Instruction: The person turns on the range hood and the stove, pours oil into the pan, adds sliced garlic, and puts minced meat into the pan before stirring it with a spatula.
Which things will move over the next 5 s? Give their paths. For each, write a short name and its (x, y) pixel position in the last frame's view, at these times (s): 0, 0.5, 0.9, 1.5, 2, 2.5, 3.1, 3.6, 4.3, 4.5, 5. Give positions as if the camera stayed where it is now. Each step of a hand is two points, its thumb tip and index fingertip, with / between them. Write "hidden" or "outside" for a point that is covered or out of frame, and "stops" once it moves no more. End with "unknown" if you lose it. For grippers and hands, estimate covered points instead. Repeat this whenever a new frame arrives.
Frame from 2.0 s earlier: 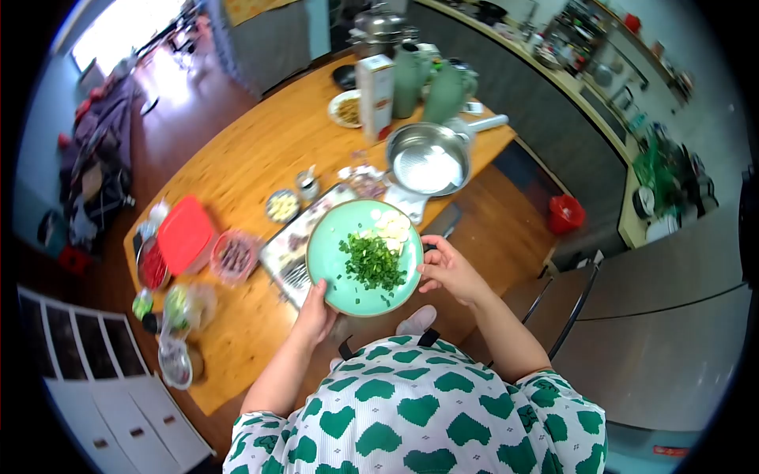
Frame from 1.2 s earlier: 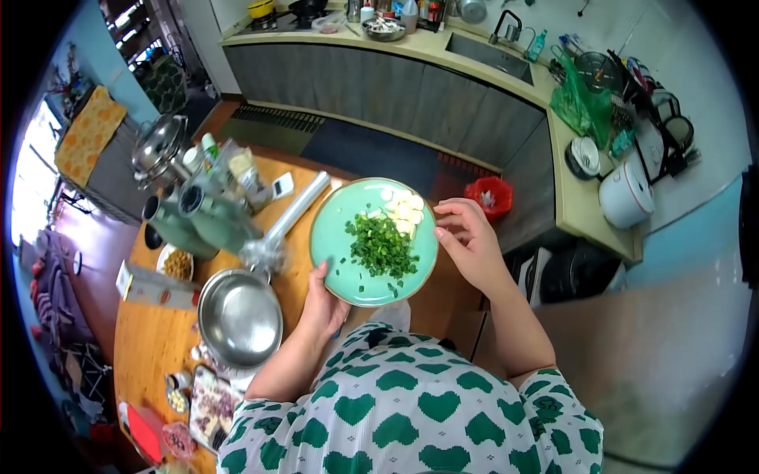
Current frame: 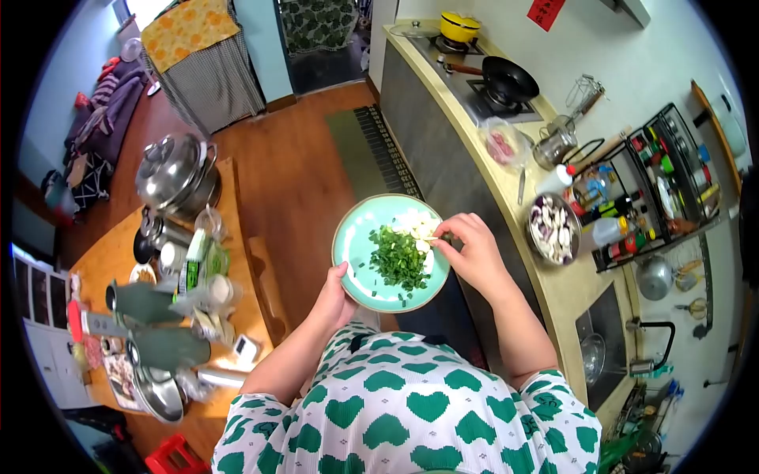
mint green plate with chopped scallions: (390, 254) (389, 97) (421, 59) (458, 49) (473, 52) (465, 53) (466, 48) (464, 49) (468, 50) stops
sliced garlic: (417, 230) (415, 73) (443, 38) (479, 35) (491, 51) (481, 54) (485, 33) (484, 34) (486, 32) (487, 37) (487, 40)
left hand: (344, 260)/(366, 256) (354, 91)/(371, 101) (394, 48)/(406, 60) (436, 34)/(446, 46) (456, 40)/(463, 52) (448, 40)/(454, 51) (449, 34)/(456, 46) stops
right hand: (439, 245)/(442, 236) (414, 78)/(414, 66) (449, 46)/(442, 34) (482, 40)/(481, 35) (497, 52)/(498, 50) (514, 81)/(513, 80) (483, 40)/(483, 32) (482, 39)/(481, 35) (485, 36)/(485, 33) (491, 40)/(493, 39) (492, 46)/(493, 44)

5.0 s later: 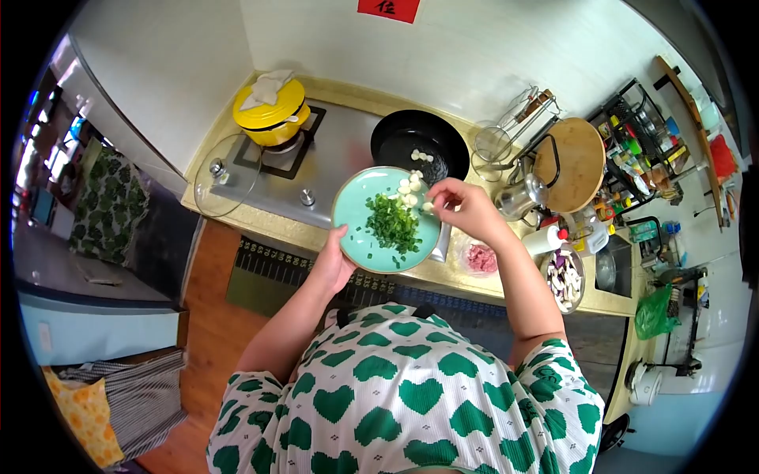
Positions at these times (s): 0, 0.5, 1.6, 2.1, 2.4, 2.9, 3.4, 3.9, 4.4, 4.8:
mint green plate with chopped scallions: (387, 219) (373, 226) (387, 227) (396, 212) (392, 209) (386, 229) (382, 230) (373, 236) (366, 251) (362, 260)
sliced garlic: (412, 191) (393, 198) (407, 198) (418, 167) (419, 164) stops
left hand: (343, 223)/(362, 219) (331, 234)/(350, 228) (345, 227)/(364, 225) (357, 212)/(374, 213) (353, 211)/(370, 210) (342, 230)/(360, 228) (339, 232)/(357, 229) (325, 235)/(345, 231) (315, 249)/(336, 244) (306, 254)/(330, 248)
right hand: (437, 209)/(432, 199) (424, 171)/(417, 162) (416, 210)/(409, 200) (429, 167)/(424, 163) (433, 157)/(429, 152) (417, 204)/(409, 193) (440, 155)/(434, 150) (405, 218)/(397, 208) (413, 223)/(410, 216) (417, 235)/(412, 227)

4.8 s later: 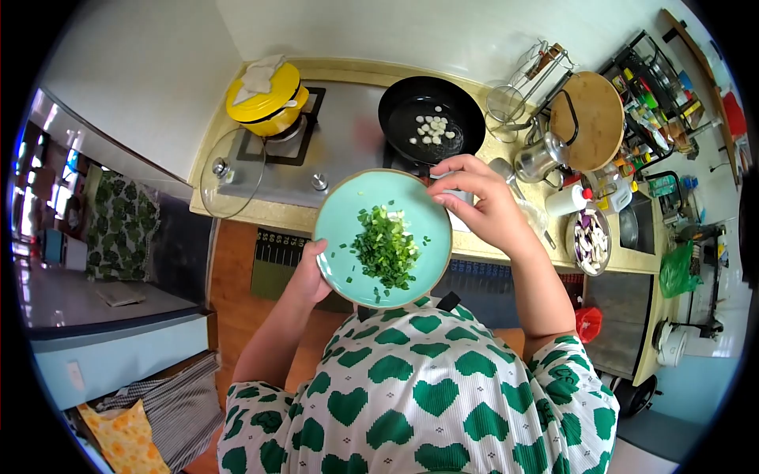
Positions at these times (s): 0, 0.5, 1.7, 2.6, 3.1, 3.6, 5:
mint green plate with chopped scallions: (383, 238) (447, 258) (626, 271) (612, 254) stops
clear plastic bag: (534, 218) (534, 218) (534, 218) (534, 218) (534, 218) (585, 226) (577, 244)
pink minced meat: (500, 226) (500, 226) (500, 226) (500, 226) (500, 226) (504, 223) (512, 239)
left hand: (322, 238)/(347, 229) (391, 241)/(409, 240) (592, 269)/(591, 269) (571, 271)/(571, 267) (495, 240)/(469, 237) (485, 227)/(485, 227) (491, 239)/(494, 240)
right hand: (442, 200)/(435, 192) (506, 256)/(496, 242) (629, 290)/(628, 280) (610, 270)/(611, 267) (596, 282)/(589, 286) (528, 223)/(529, 220) (532, 209)/(516, 214)

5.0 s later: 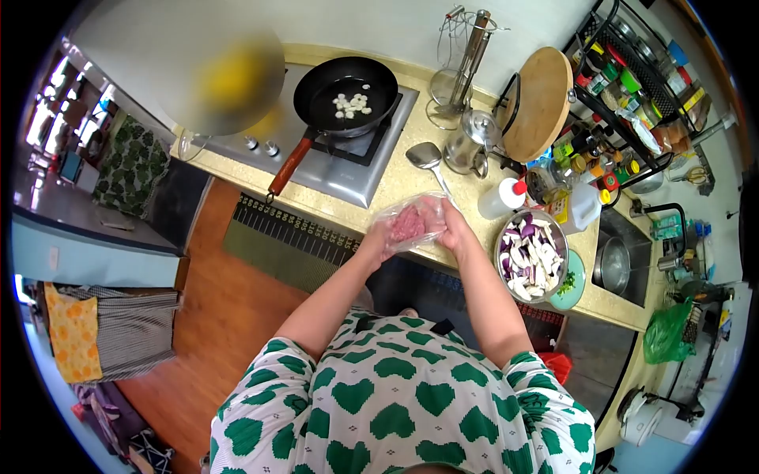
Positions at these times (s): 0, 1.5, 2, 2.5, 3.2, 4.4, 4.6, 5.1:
clear plastic bag: (410, 222) (298, 140) (319, 121) (323, 82) (419, 220) (560, 381) (574, 388) (594, 389)
pink minced meat: (408, 224) (298, 133) (323, 116) (331, 114) (341, 111) stops
left hand: (382, 219)/(393, 223) (264, 131)/(290, 106) (289, 103)/(308, 97) (269, 44)/(299, 33) (406, 232)/(398, 238) (556, 381)/(573, 367) (571, 382)/(576, 376) (608, 383)/(614, 373)
right hand: (442, 197)/(421, 198) (320, 177)/(317, 178) (326, 155)/(324, 154) (349, 142)/(349, 132) (435, 235)/(428, 216) (551, 386)/(556, 382) (571, 395)/(579, 388) (588, 390)/(593, 391)

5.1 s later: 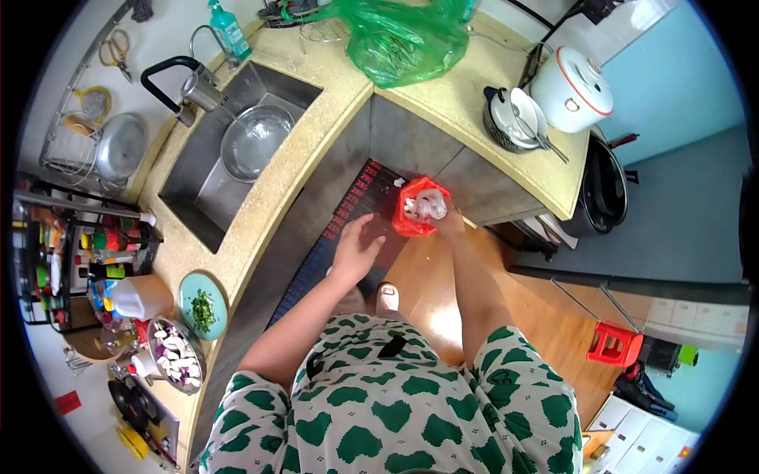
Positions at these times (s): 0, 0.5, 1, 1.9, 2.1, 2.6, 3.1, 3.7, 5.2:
clear plastic bag: (431, 205) (355, 199) hidden hidden hidden hidden hidden hidden hidden
long metal spatula: (162, 374) (162, 374) (162, 374) (159, 374) (158, 380) (136, 408) (132, 424) (132, 416) (129, 416)
left hand: (379, 239)/(370, 216) (238, 194)/(248, 183) (233, 378)/(219, 371) outside outside (173, 472)/outside (168, 456)/(164, 455) stops
right hand: (428, 217)/(439, 200) (346, 161)/(345, 179) (209, 320)/(205, 324) (177, 385)/(172, 379) (174, 394)/(168, 385) (151, 423)/(143, 419) (142, 442)/(138, 436) (135, 430)/(136, 427) (129, 430)/(129, 425)

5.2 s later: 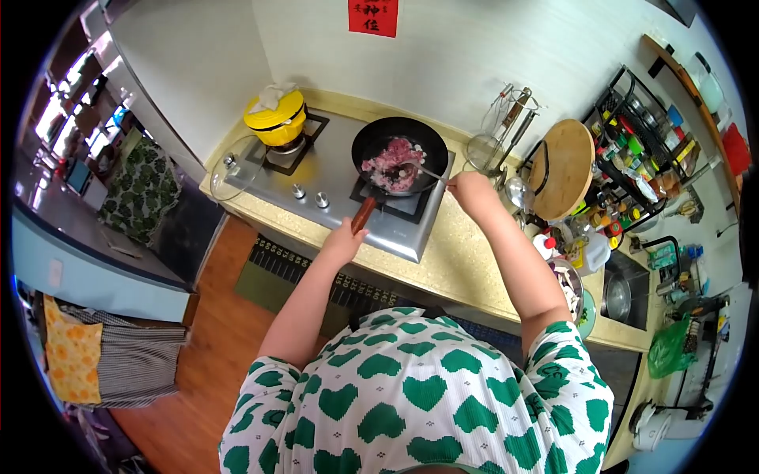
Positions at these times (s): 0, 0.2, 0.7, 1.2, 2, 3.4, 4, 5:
long metal spatula: (427, 173) (436, 168) (446, 178) (417, 163) (429, 183) (443, 175) (430, 163) (433, 150)
right hand: (450, 187)/(454, 189) (452, 184)/(455, 184) (480, 193)/(484, 195) (432, 179)/(436, 183) (458, 190)/(458, 193) (479, 189)/(480, 186) (438, 168)/(440, 169) (447, 165)/(448, 166)

